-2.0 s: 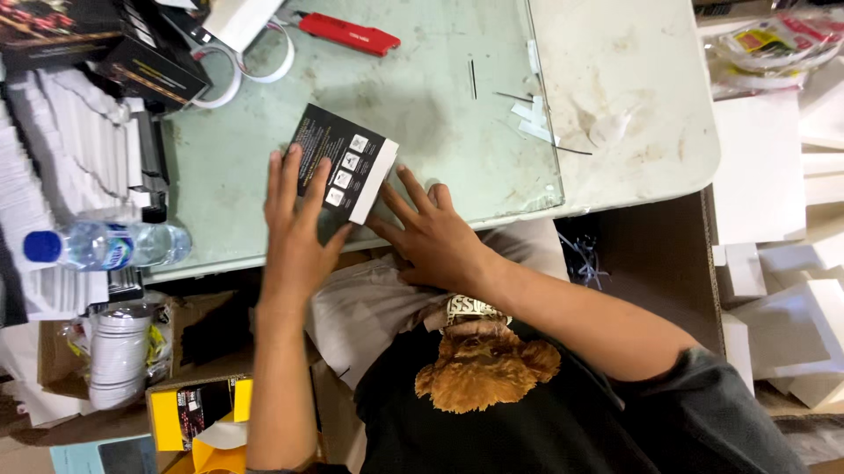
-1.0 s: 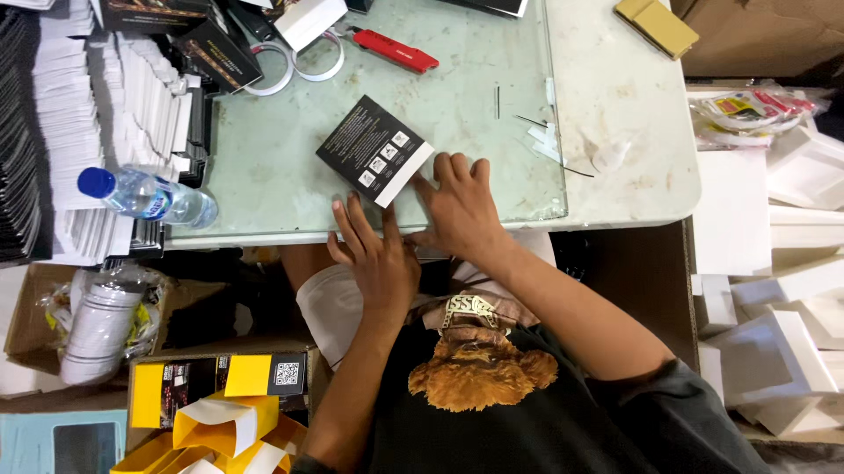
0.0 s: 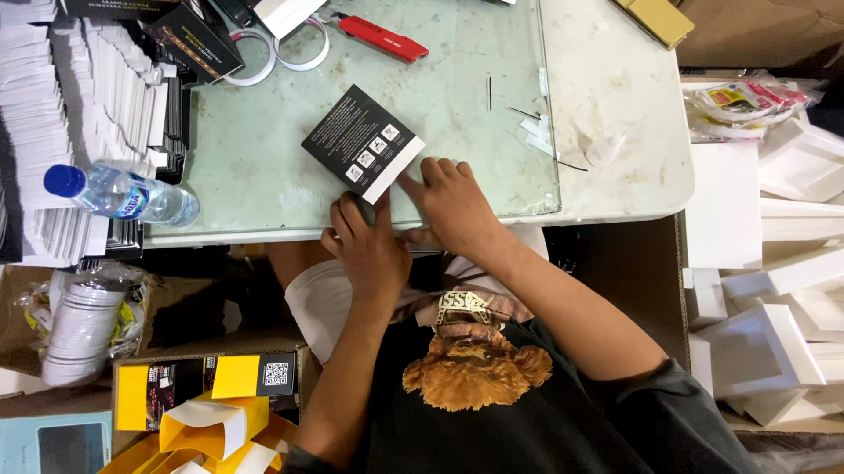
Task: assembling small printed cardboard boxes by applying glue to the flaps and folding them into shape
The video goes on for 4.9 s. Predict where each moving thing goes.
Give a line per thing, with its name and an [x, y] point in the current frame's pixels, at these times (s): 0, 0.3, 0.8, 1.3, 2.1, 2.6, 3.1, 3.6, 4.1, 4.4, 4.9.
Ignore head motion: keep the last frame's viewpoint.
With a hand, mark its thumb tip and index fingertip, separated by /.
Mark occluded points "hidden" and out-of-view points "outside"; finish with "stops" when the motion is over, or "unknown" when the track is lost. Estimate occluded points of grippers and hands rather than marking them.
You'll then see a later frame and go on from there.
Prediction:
black printed Luwak coffee box: [363, 144] [361, 144] [364, 144] [365, 144] [373, 147] [369, 146] [368, 146] [368, 148] [368, 157] [385, 153] [393, 159]
left hand: [388, 235]/[383, 199] [396, 242]/[381, 193] [395, 231]/[381, 195] [395, 239]/[377, 188] [398, 243]/[389, 200] [403, 239]/[380, 203] [403, 239]/[381, 205] [402, 239]/[382, 202] [359, 239]/[330, 210] [381, 235]/[364, 157] [402, 211]/[380, 112]
right hand: [412, 237]/[404, 181] [411, 233]/[402, 181] [414, 223]/[420, 170] [411, 225]/[418, 161] [435, 210]/[436, 172] [419, 208]/[416, 178] [409, 195]/[429, 187] [428, 191]/[423, 179] [425, 183]/[408, 174] [527, 202]/[523, 201] [590, 158]/[602, 163]

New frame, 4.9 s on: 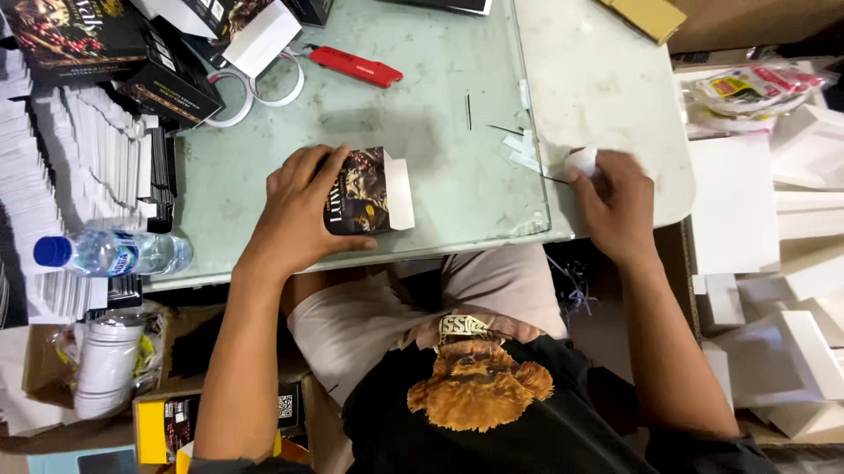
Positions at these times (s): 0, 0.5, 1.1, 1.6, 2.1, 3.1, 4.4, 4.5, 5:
black printed Luwak coffee box: [365, 192] [365, 191] [364, 191] [365, 191] [366, 191] [366, 191] [355, 207] stops
small white glue bottle: [583, 163] [454, 181] [439, 168] [438, 169] [438, 170] [450, 233] [580, 135] stops
left hand: [379, 244]/[347, 146] [375, 243]/[350, 146] [372, 243]/[350, 145] [370, 243]/[349, 145] [371, 241]/[350, 146] [371, 240]/[349, 145] [364, 258]/[331, 163] stops
right hand: [574, 170]/[587, 174] [443, 186]/[450, 184] [430, 170]/[447, 177] [428, 168]/[445, 179] [424, 166]/[447, 178] [442, 236]/[451, 238] [436, 255]/[442, 220] [411, 268]/[414, 219] [393, 258]/[404, 212]

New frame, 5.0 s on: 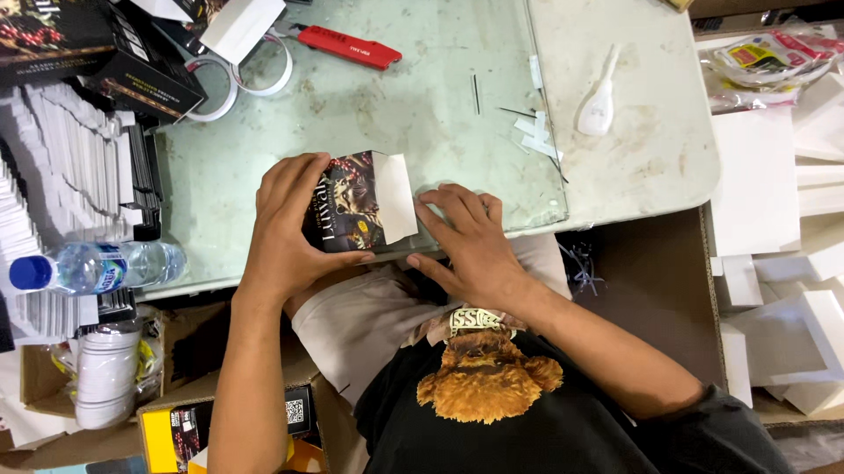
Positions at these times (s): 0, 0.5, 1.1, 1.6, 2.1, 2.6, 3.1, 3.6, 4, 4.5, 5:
black printed Luwak coffee box: [360, 201] [356, 203] [358, 205] [360, 208] [362, 208] [361, 207] [362, 205] [356, 240] [356, 241] [380, 243] [384, 254]
left hand: [375, 257]/[329, 154] [380, 256]/[341, 159] [374, 256]/[342, 157] [372, 258]/[342, 156] [371, 253]/[347, 158] [370, 256]/[349, 159] [372, 258]/[348, 157] [372, 305]/[322, 196] [380, 307]/[326, 190] [394, 299]/[363, 198] [396, 311]/[371, 204]
right hand: [405, 258]/[414, 208] [396, 261]/[408, 224] [405, 274]/[395, 209] [439, 280]/[395, 221] [453, 284]/[395, 239] [414, 257]/[394, 195] [414, 259]/[392, 163] [435, 165]/[425, 145] [434, 182]/[424, 183] [418, 275]/[435, 283] [436, 218]/[445, 239]

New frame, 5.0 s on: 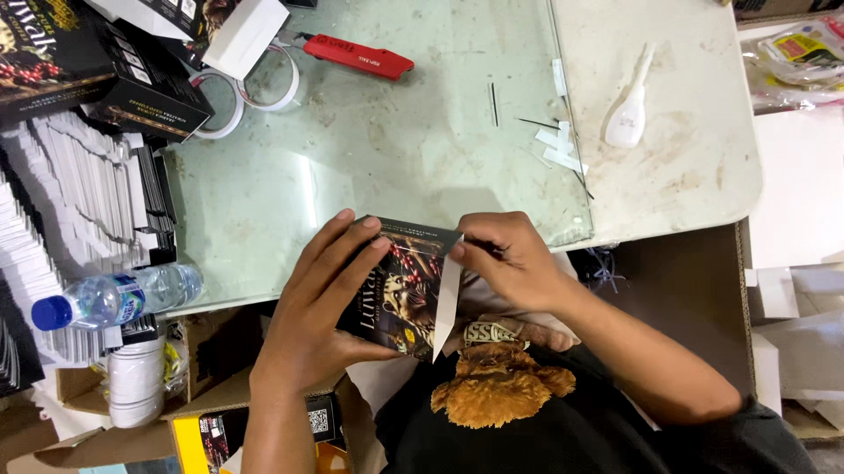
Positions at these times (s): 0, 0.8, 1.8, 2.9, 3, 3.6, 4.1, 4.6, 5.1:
black printed Luwak coffee box: [400, 287] [406, 313] [375, 295] [362, 295] [360, 286] outside outside stops
left hand: [414, 346]/[385, 242] [425, 377]/[380, 259] [406, 355]/[338, 276] [358, 350]/[282, 262] [355, 332]/[282, 255] [291, 228]/[271, 211] [286, 227]/[262, 215] [284, 227]/[272, 214] [287, 227]/[272, 216]
right hand: [453, 245]/[463, 267] [470, 242]/[480, 287] [423, 332]/[420, 268] [408, 342]/[389, 243] [401, 330]/[389, 258] outside outside outside outside

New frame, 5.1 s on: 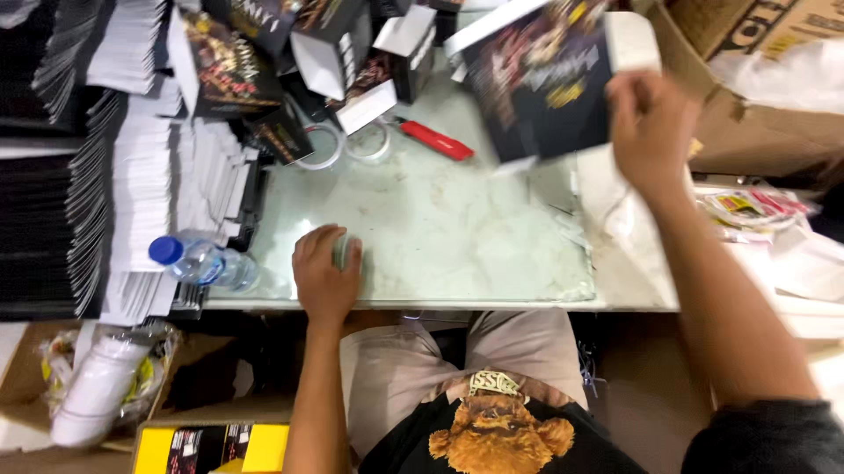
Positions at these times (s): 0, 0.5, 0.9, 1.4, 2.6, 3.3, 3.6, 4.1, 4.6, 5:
black printed Luwak coffee box: [538, 82] [454, 271] [456, 293] [487, 308] [485, 262] [505, 246] [508, 248] [512, 248] [485, 265] [456, 242]
thin cardboard offcut strip: hidden hidden hidden hidden hidden hidden hidden hidden [704, 178] [603, 174]
left hand: [355, 242]/[344, 231] [420, 278]/[376, 238] [469, 387]/[466, 286] [469, 329]/[465, 303] [465, 273]/[398, 218] [482, 272]/[434, 213] [486, 271]/[432, 217] [487, 273]/[450, 225] [471, 296]/[423, 241] [433, 285]/[378, 235]
right hand: [626, 87]/[609, 93] [489, 296]/[503, 236] [433, 382]/[482, 266] [516, 269]/[509, 249] [526, 255]/[532, 239] [482, 274]/[483, 251] [478, 271]/[498, 240] [498, 265]/[526, 267] [799, 159]/[790, 179] [488, 282]/[510, 197]

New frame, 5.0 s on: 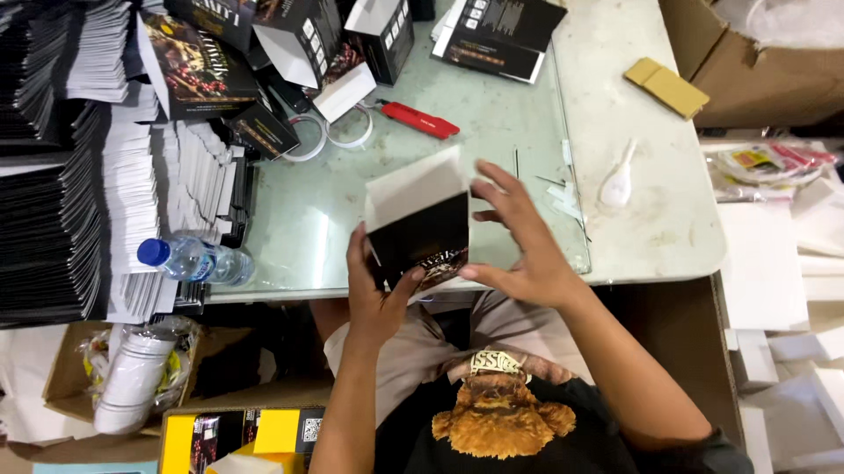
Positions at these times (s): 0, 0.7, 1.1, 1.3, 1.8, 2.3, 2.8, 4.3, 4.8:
black printed Luwak coffee box: [419, 226] [421, 248] [425, 259] [426, 259] [429, 263] [429, 260] [453, 250] stops
thin cardboard offcut strip: [580, 142] [424, 152] stops
left hand: [414, 271]/[356, 225] [410, 301]/[400, 255] [408, 284]/[389, 243] [411, 299]/[405, 272] [402, 264]/[405, 243] [412, 262]/[411, 250] [451, 304]/[451, 267] [458, 286]/[410, 229] [455, 284]/[410, 245]
right hand: [457, 265]/[471, 175] [436, 274]/[431, 239] [440, 273]/[450, 221] [451, 277]/[453, 245] [464, 249]/[464, 246] [456, 261]/[460, 246] [438, 302]/[454, 238] [459, 265]/[470, 227] [459, 269]/[453, 241]

